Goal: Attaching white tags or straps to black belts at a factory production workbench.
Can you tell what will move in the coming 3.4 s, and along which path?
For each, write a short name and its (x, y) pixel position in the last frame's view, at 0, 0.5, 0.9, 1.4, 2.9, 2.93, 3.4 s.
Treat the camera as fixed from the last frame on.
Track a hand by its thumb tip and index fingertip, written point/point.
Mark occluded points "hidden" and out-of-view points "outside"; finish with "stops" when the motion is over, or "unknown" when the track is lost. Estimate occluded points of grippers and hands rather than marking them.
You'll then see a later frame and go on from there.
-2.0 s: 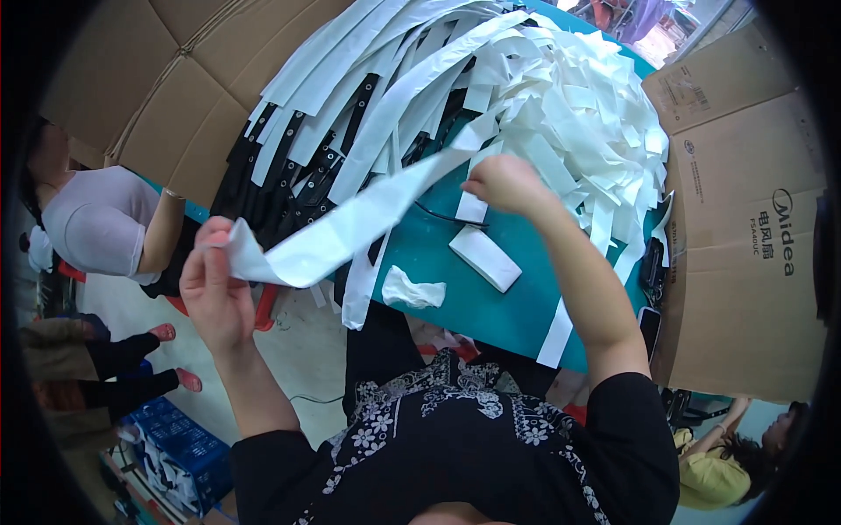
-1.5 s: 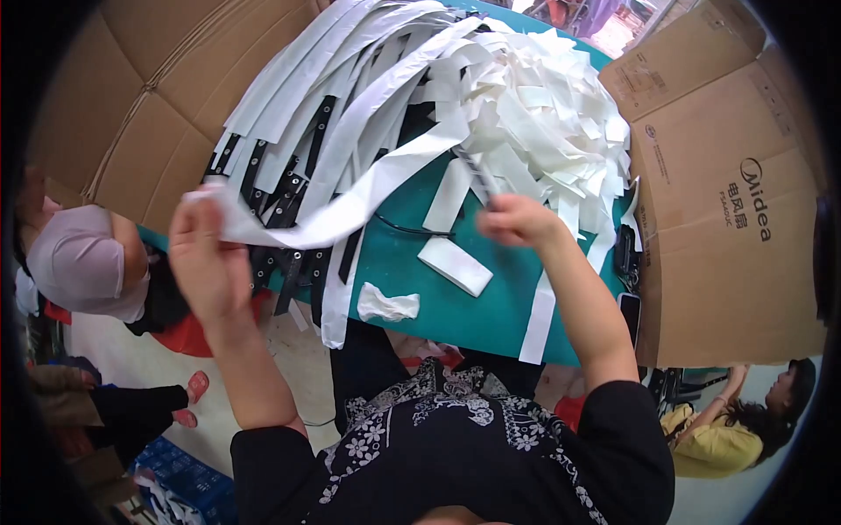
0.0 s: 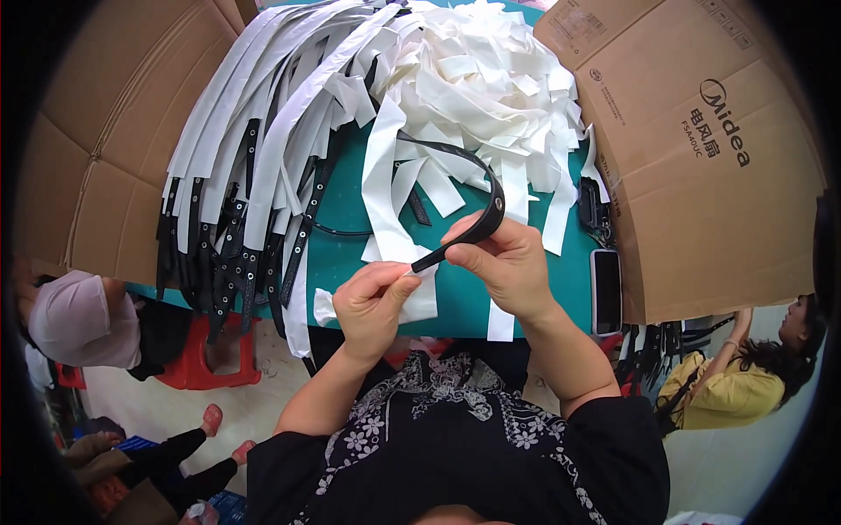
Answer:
white fabric sleeve: (377, 177) (376, 173) (371, 180) (381, 169) (364, 189) (365, 189) (442, 161)
black belt with eyelets: (480, 163) (464, 154) (447, 162) (424, 162) (463, 174) (464, 174) (417, 113)
left hand: (416, 281)/(409, 270) (393, 269)/(390, 250) (395, 276)/(377, 253) (395, 258)/(369, 221) (470, 280)/(431, 223) (474, 289)/(439, 225) (224, 324)/(208, 298)
right hand: (448, 255)/(448, 238) (429, 248)/(426, 233) (421, 253)/(419, 241) (404, 252)/(406, 248) (480, 271)/(471, 258) (486, 270)/(478, 256) (715, 94)/(711, 81)

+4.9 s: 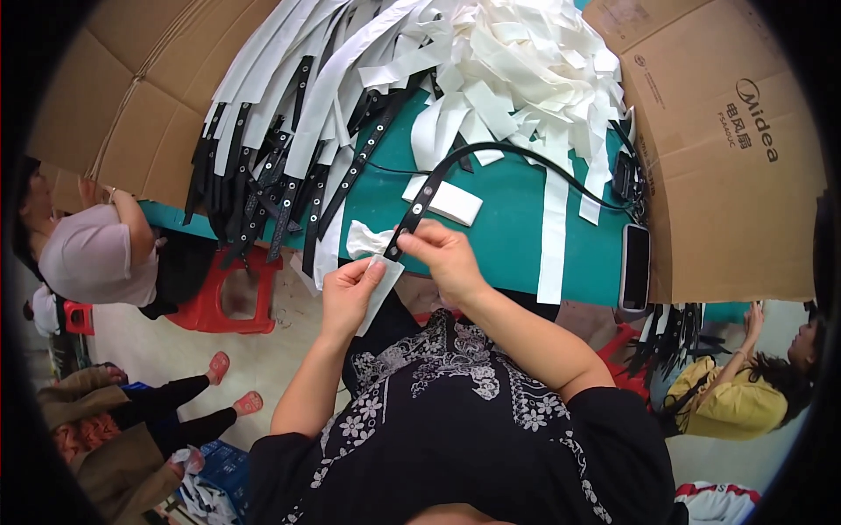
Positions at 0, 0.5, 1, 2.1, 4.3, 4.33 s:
white fabric sleeve: (374, 295) (364, 296) (374, 293) (387, 259) (421, 228) (421, 227)
black belt with eyelets: (506, 147) (493, 155) (511, 178) (521, 193) (584, 166) (573, 139)
left hand: (381, 266)/(386, 261) (365, 274)/(373, 273) (370, 278)/(374, 270) (419, 217)/(419, 218) (411, 209)/(412, 198) (411, 206)/(412, 196)
right hand: (402, 241)/(398, 241) (415, 205)/(409, 206) (434, 228)/(430, 223) (441, 182)/(429, 180) (424, 177)/(424, 186) (424, 174)/(421, 182)

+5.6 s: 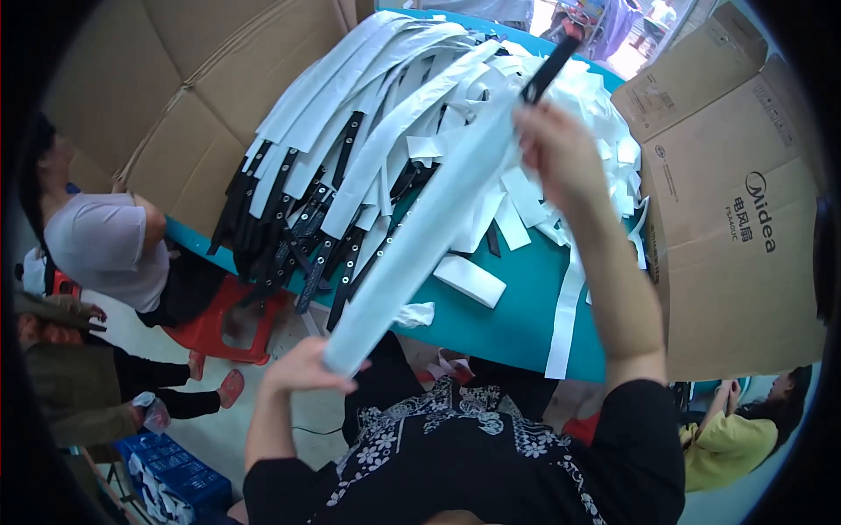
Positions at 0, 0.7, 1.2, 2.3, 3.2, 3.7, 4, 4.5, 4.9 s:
white fabric sleeve: (427, 230) (304, 91) stops
black belt with eyelets: (545, 75) (250, 146) stops
white fabric sleeve: hidden hidden hidden (562, 156) (541, 193) (522, 207) (500, 255) (521, 303) (462, 349)
black belt with eyelets: hidden hidden hidden (489, 239) (489, 239) (467, 207) (503, 220) (533, 167) (619, 168)
left hand: (355, 392)/(360, 363) (354, 190)/(345, 190) (384, 324)/(389, 316) (364, 264)/(354, 255) (501, 278)/(509, 224) (498, 281)/(509, 253) (466, 313)/(479, 292) (414, 372)/(441, 359) unknown
right hand: (509, 118)/(505, 115) (475, 107)/(475, 106) (509, 228)/(508, 228) (570, 141)/(573, 144) (543, 215)/(537, 211) (519, 284)/(509, 264) (589, 158)/(576, 156) (643, 86)/(627, 85) (703, 50)/(683, 55)

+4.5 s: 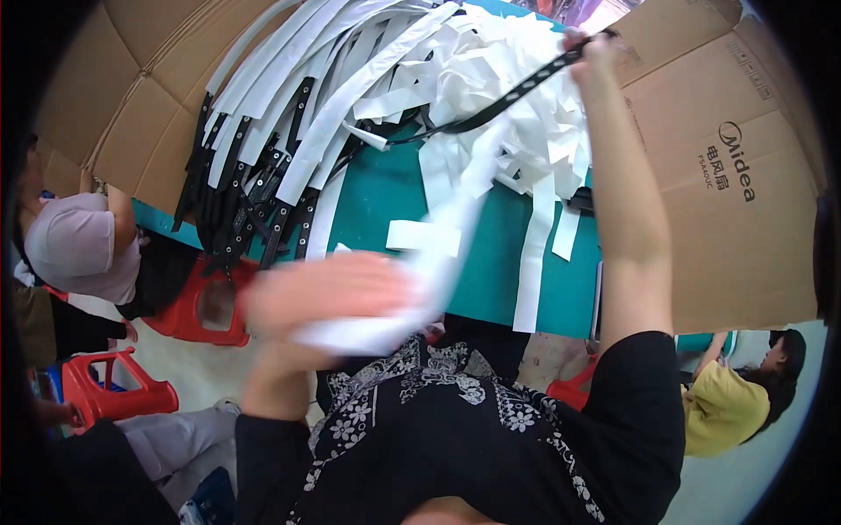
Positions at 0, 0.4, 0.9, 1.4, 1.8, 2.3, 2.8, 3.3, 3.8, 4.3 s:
white fabric sleeve: (447, 243) (402, 297) (359, 348) (338, 372) (352, 361) (368, 332) (355, 322) (334, 309) (320, 307) (312, 312)
black belt with eyelets: (480, 118) (563, 104) (475, 157) (509, 148) (477, 146) (434, 162) (410, 162) (387, 157) (400, 151) (380, 243)
right hand: (589, 27)/(572, 27) outside (460, 267)/(459, 257) (466, 287)/(473, 277) (430, 274)/(415, 254) (401, 253)/(381, 244) (378, 273)/(367, 258) (346, 263)/(352, 254) (343, 279)/(349, 262) (375, 259)/(373, 225)

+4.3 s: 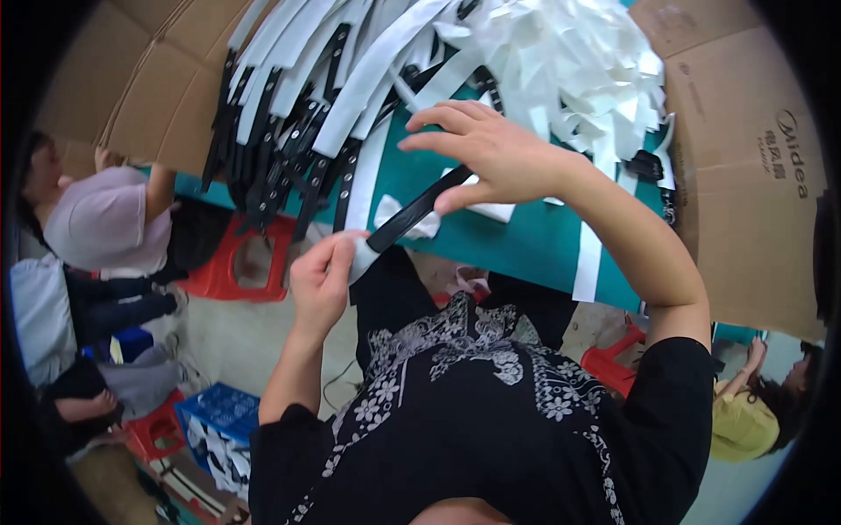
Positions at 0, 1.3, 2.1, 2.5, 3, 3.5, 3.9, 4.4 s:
white fabric sleeve: (360, 260) (348, 231) (345, 249) (333, 242) (351, 205) outside outside outside
black belt with eyelets: (440, 190) (450, 135) (430, 156) (447, 148) (427, 156) (311, 134) (228, 127) hidden
left hand: (345, 238)/(359, 236) (346, 182)/(370, 179) (365, 204)/(367, 200) (354, 199)/(357, 193) (364, 243)/(368, 202) (219, 12)/(209, 18) (455, 144)/(449, 142) (459, 224)/(466, 189)
right hand: (439, 205)/(437, 169) (495, 109)/(517, 95) (437, 153)/(447, 134) (447, 145)/(436, 121) (403, 170)/(425, 148) unknown

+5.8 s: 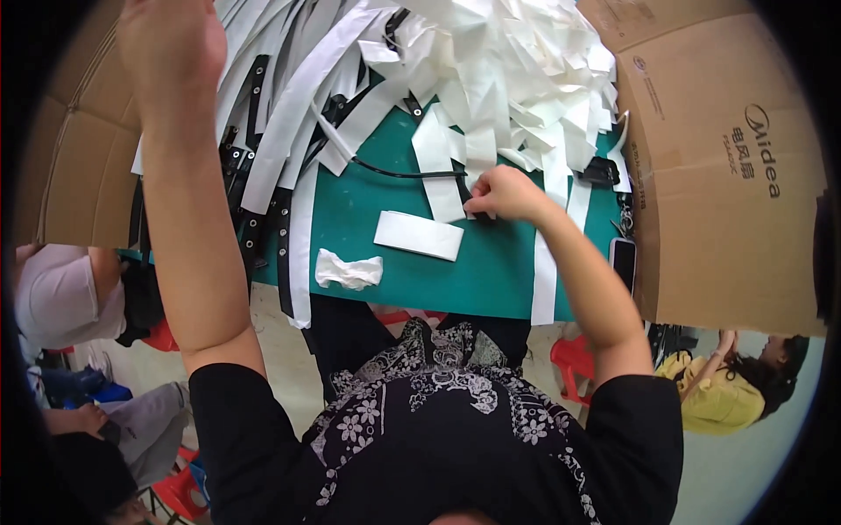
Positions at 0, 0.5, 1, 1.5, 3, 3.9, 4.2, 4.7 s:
white fabric sleeve: (217, 39) (466, 44) (441, 128) (436, 128) (450, 129) (459, 134) (473, 145) (540, 172)
black belt with eyelets: (465, 194) (598, 109) (646, 108) (711, 115) (675, 125) (629, 80) (626, 90) (692, 95)
left hand: outside (484, 6)/(483, 4) (444, 83)/(443, 80) (463, 213)/(450, 212) (489, 227)/(487, 220) (498, 228)/(501, 219) (522, 260)/(524, 234) (182, 338)/(183, 337)
right hand: (471, 211)/(484, 205) (795, 227)/(795, 214) unknown

